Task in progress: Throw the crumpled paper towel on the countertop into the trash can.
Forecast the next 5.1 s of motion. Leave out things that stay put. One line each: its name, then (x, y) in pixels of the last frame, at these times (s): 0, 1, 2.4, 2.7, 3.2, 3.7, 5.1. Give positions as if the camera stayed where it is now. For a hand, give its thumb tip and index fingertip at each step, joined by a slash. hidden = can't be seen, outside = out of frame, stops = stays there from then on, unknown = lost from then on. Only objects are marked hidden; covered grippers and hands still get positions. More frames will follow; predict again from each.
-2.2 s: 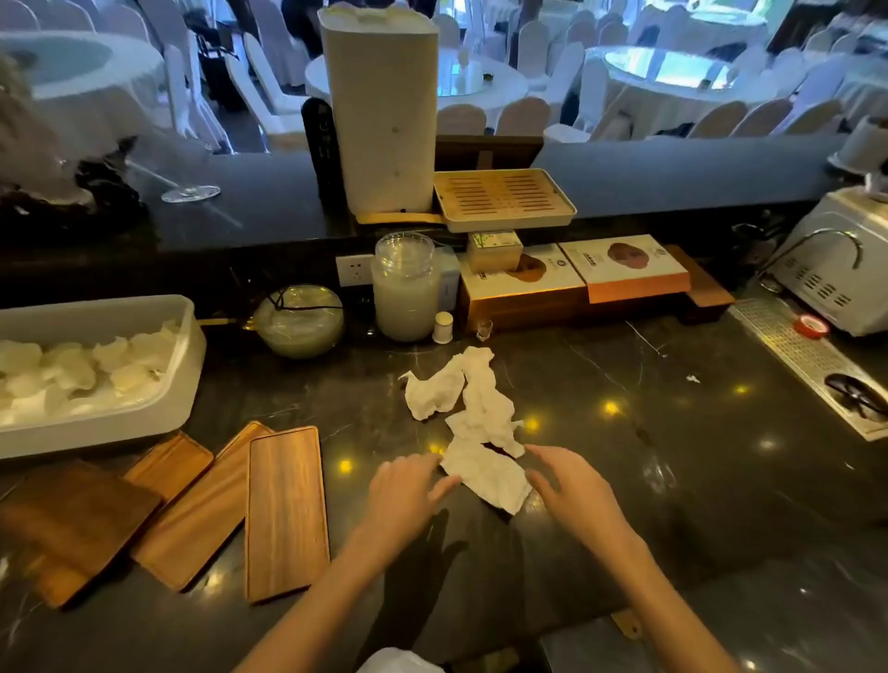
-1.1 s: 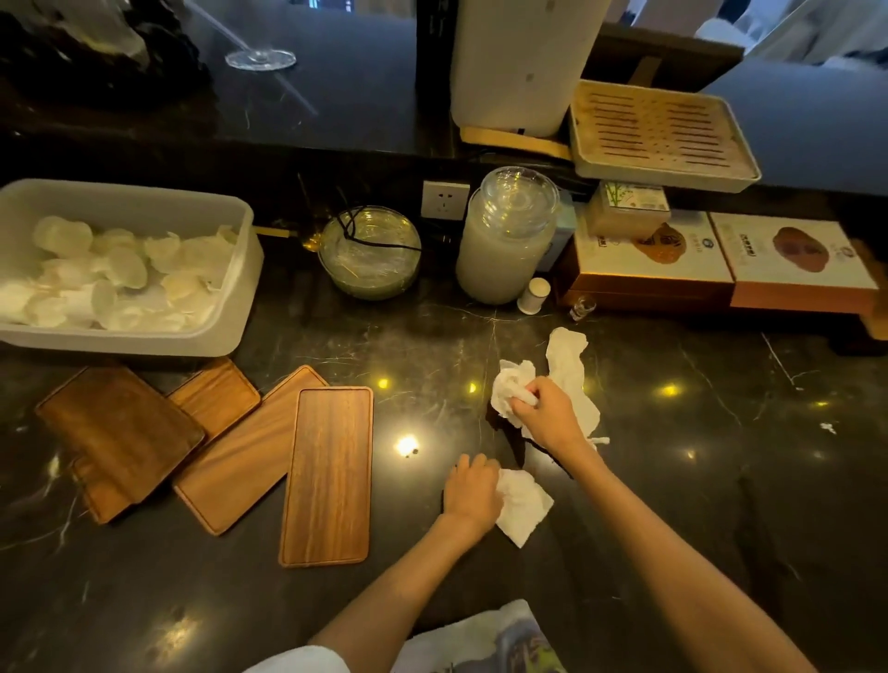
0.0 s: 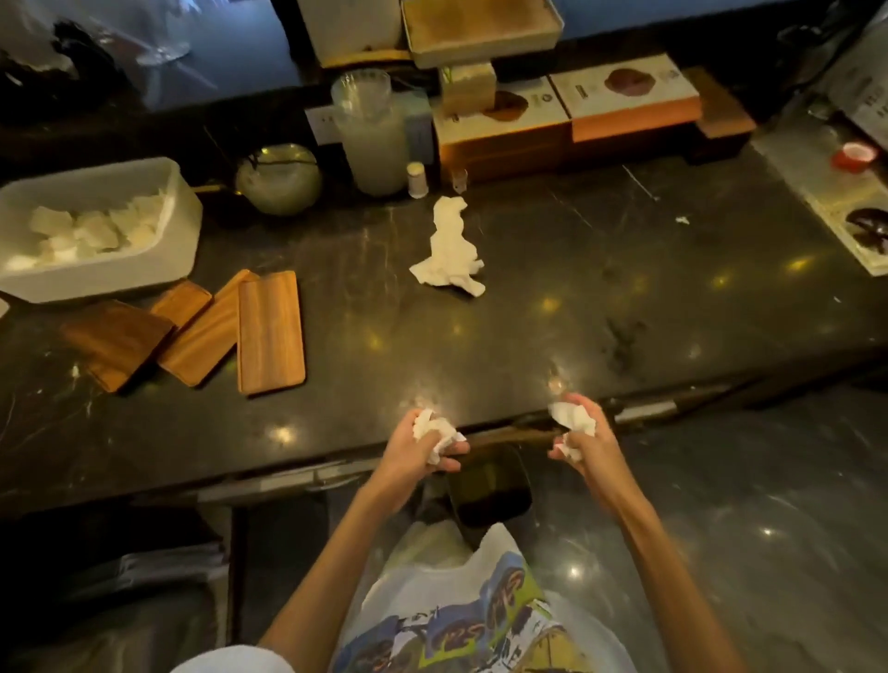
crumpled white paper towel: (437, 432) (395, 562) (475, 496) (478, 499) (483, 503) (483, 503) hidden
crumpled white paper towel: (572, 423) (498, 567) (500, 495) (497, 498) (493, 504) (493, 504) hidden
left hand: (442, 429)/(444, 420) (413, 550)/(412, 535) (478, 495)/(472, 481) (467, 504)/(461, 488) (469, 520)/(458, 497) (435, 561)/(449, 542) (405, 327)/(426, 307)
right hand: (567, 441)/(559, 402) (515, 553)/(507, 521) (502, 496)/(499, 476) (507, 504)/(502, 476) (522, 502)/(526, 485) (516, 532)/(512, 530) (527, 284)/(511, 277)

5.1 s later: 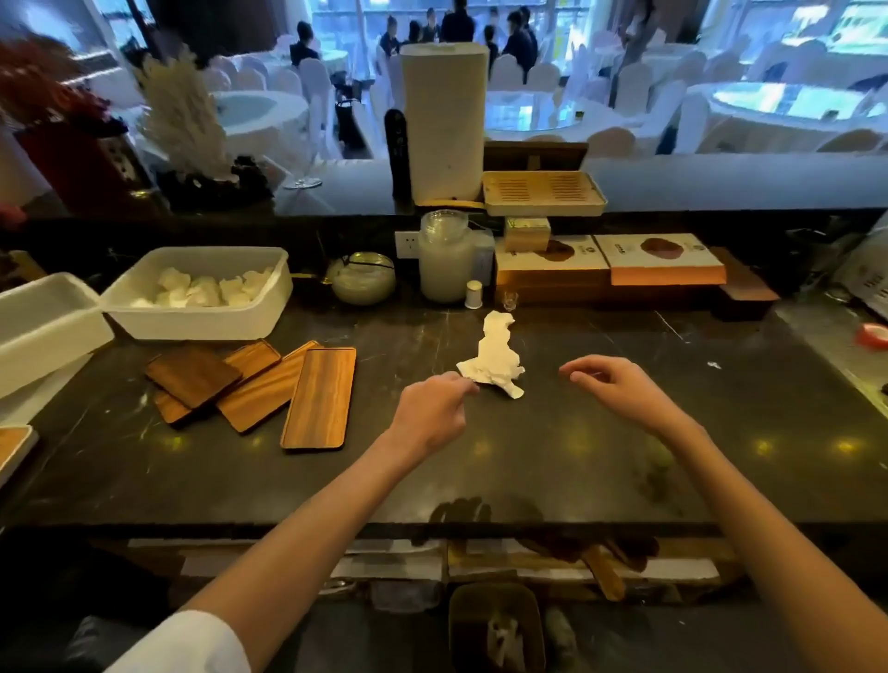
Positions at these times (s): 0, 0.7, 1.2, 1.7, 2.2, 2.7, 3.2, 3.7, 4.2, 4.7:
crumpled white paper towel: (493, 369) (515, 351) (503, 382) (497, 409) (472, 455) (460, 520) (473, 611) (482, 660) (450, 634) (437, 658)
crumpled white paper towel: (497, 332) (507, 313) (522, 345) (578, 383) (565, 455) (565, 553) outside outside outside outside
left hand: (459, 395)/(478, 383) (509, 351)/(500, 341) (509, 394)/(500, 389) (498, 415)/(498, 400) (464, 452)/(479, 447) (451, 515)/(461, 507) (472, 616)/(477, 586) outside/(502, 656) (446, 651)/(460, 628) outside/(447, 658)
right hand: (570, 377)/(557, 370) (529, 309)/(517, 308) (530, 349)/(529, 346) (582, 379)/(578, 368) (576, 441)/(561, 439) (573, 549)/(555, 528) outside outside outside outside

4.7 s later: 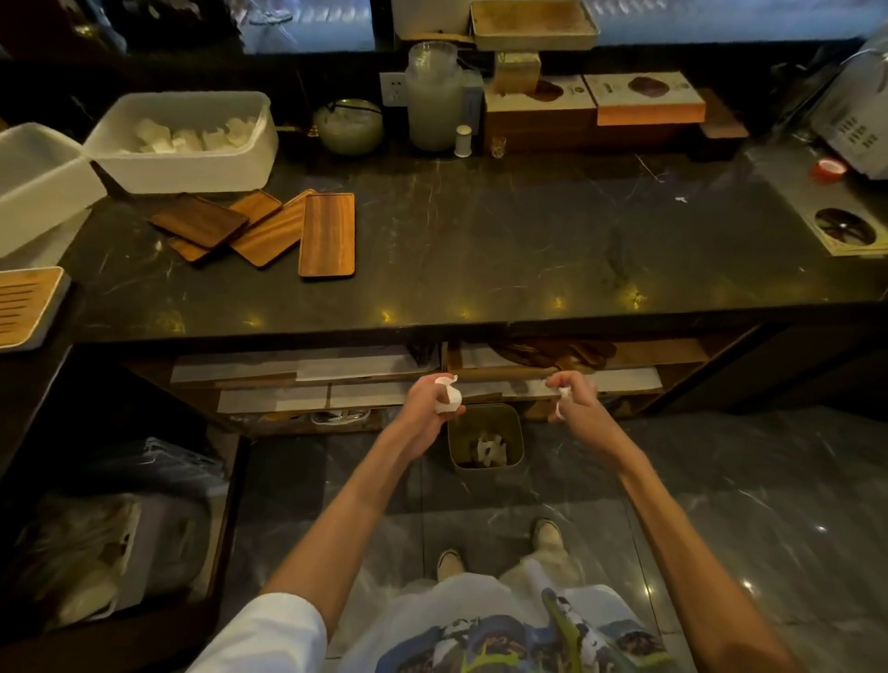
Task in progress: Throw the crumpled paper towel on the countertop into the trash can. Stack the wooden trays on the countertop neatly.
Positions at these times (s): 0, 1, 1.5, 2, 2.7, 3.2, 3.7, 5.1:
crumpled white paper towel: (450, 395) (473, 443) (465, 456) (469, 443) (483, 443) (483, 443) (483, 443) hidden
crumpled white paper towel: (563, 401) (551, 439) (516, 449) (499, 441) (494, 445) (494, 445) (494, 445) hidden
left hand: (452, 401)/(460, 378) (481, 425)/(481, 423) (470, 444)/(468, 444) (479, 441)/(469, 426) (481, 453)/(480, 448) (505, 428)/(495, 426) (510, 389)/(488, 378) (259, 263)/(256, 264)
right hand: (557, 400)/(544, 382) (550, 427)/(539, 416) (508, 445)/(508, 436) (494, 445)/(495, 422) (519, 441)/(515, 429) (565, 413)/(555, 398) (593, 362)/(576, 339) (340, 226)/(349, 212)

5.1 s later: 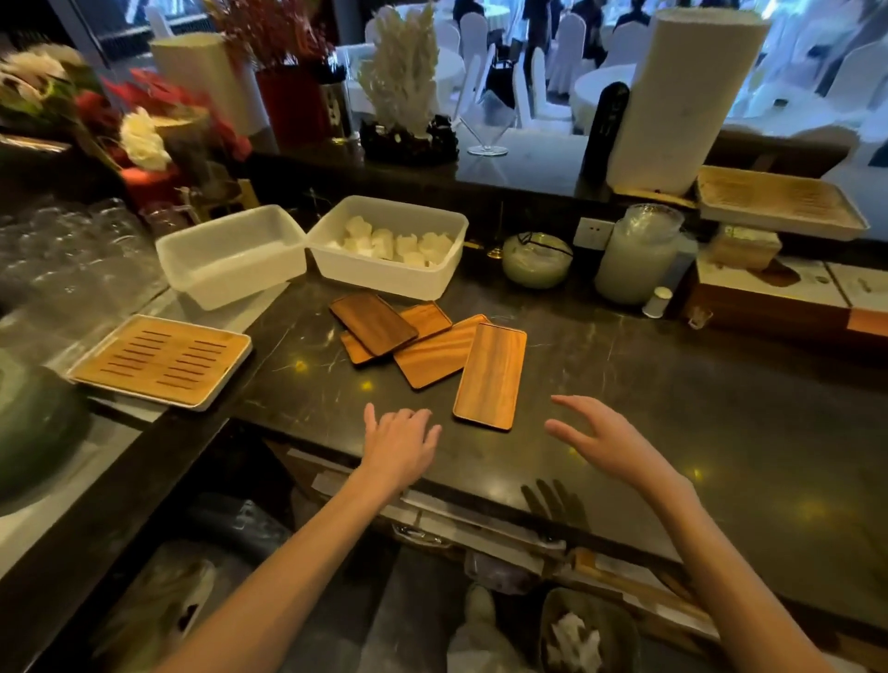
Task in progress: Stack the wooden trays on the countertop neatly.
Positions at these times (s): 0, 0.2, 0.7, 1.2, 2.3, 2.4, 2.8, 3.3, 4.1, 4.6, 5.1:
striped wooden tray: (491, 375) (491, 375) (489, 377) (514, 389) (670, 463) (665, 462) (670, 462) (702, 467) (702, 467) (702, 467) hidden
diagonal-grain wooden tray: (441, 351) (441, 351) (441, 351) (441, 351) (441, 351) (441, 351) (441, 351) (441, 351) (460, 379) (569, 407) (665, 458)
left hand: (437, 425)/(429, 416) (441, 389)/(431, 388) (459, 392)/(443, 400) (468, 401)/(465, 413) (633, 433)/(635, 405) (631, 443)/(638, 418) (629, 444)/(634, 418) (490, 362)/(492, 369) (413, 386)/(406, 387) (511, 394)/(509, 386) (616, 431)/(600, 423)
right hand: (547, 425)/(550, 396) (533, 364)/(536, 350) (504, 329)/(507, 319) (560, 336)/(555, 338) (740, 467)/(760, 458) (719, 471)/(744, 458) (715, 471)/(741, 456) (561, 372)/(562, 370) (505, 359)/(514, 355) (644, 406)/(644, 399) (758, 464)/(756, 457)

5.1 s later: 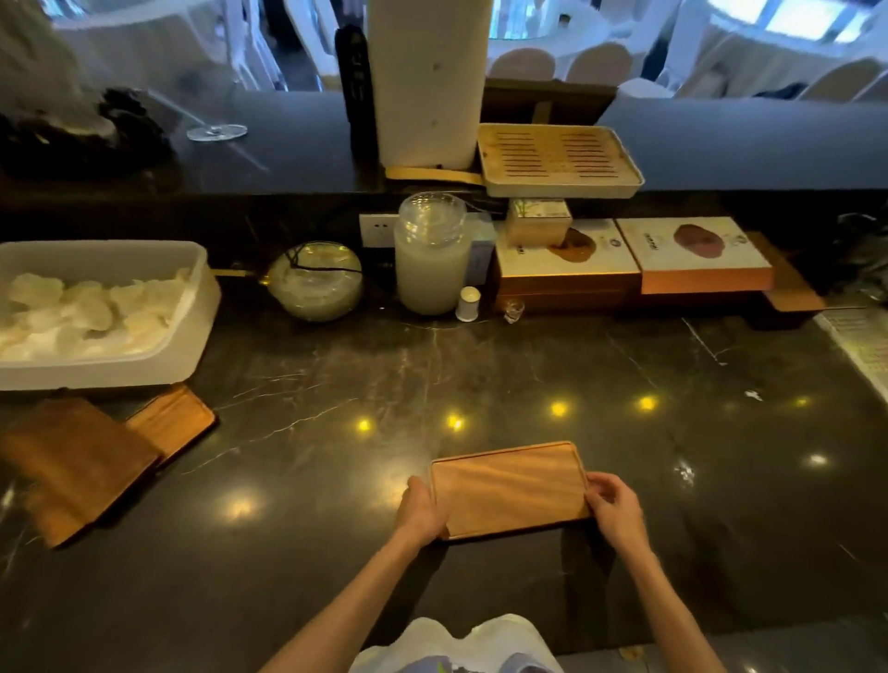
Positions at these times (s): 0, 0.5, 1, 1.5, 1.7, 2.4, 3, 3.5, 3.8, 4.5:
diagonal-grain wooden tray: (509, 490) (508, 490) (508, 485) (507, 483) (507, 482) (542, 488) stops
dark brown wooden tray: (78, 457) (78, 457) (78, 457) (78, 457) (78, 457) (78, 457) (78, 457) (85, 453) (91, 475) (397, 486)
left hand: (443, 506)/(426, 496) (436, 519)/(431, 506) (435, 514)/(434, 509) (435, 515)/(436, 511) (436, 517)/(436, 510) (341, 523)/(348, 514) (8, 486)/(26, 471) outside/(12, 414) outside (291, 480)/(297, 471)
right hand: (588, 492)/(587, 480) (592, 496)/(591, 479) (594, 496)/(592, 478) (595, 497)/(592, 479) (594, 496)/(592, 479) (431, 481)/(429, 469) (127, 496)/(140, 488) (120, 485)/(106, 491) (135, 506)/(141, 510) (470, 508)/(475, 498)

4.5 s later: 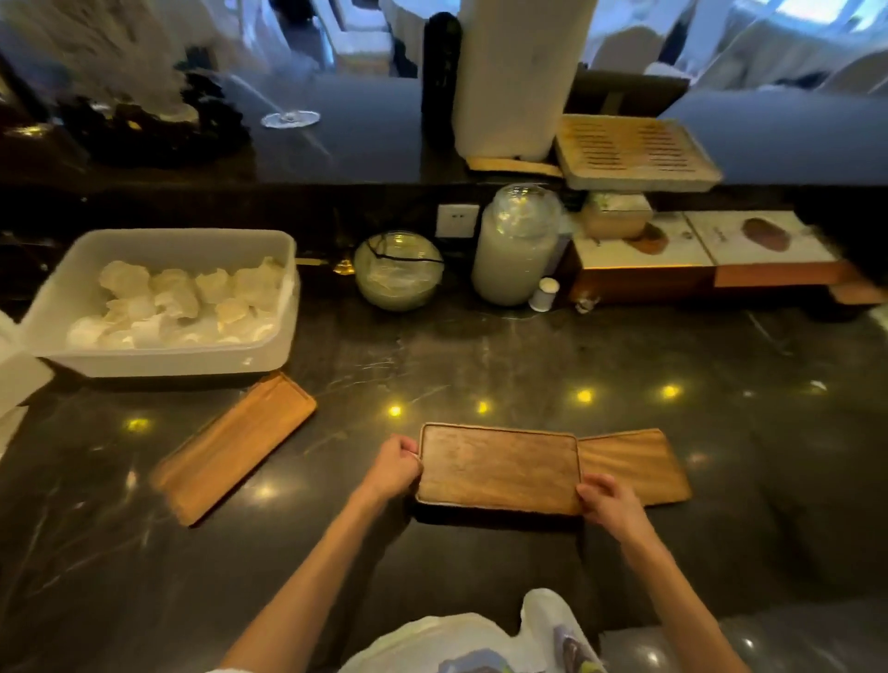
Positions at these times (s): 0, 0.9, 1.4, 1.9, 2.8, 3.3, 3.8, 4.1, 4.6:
dark brown wooden tray: (498, 469) (596, 473) (597, 473) (594, 471) (611, 469) (611, 469) (611, 469) (611, 469) hidden
orange-brown wooden tray: (235, 448) (235, 448) (235, 448) (235, 448) (235, 448) (226, 446) (281, 490) (423, 480) (599, 475)
left hand: (410, 464)/(418, 455) (549, 482)/(542, 472) (548, 478)/(548, 475) (555, 480)/(548, 480) (439, 491)/(442, 479) (159, 505)/(157, 497) (193, 543)/(184, 528) (340, 508)/(332, 493) (521, 489)/(520, 484)
right hand: (581, 490)/(581, 480) (688, 471)/(680, 459) (684, 477)/(678, 462) (683, 477)/(679, 458) (531, 475)/(520, 457) (294, 410)/(309, 377) (361, 470)/(359, 463) (507, 485)/(505, 474) (684, 479)/(677, 466)

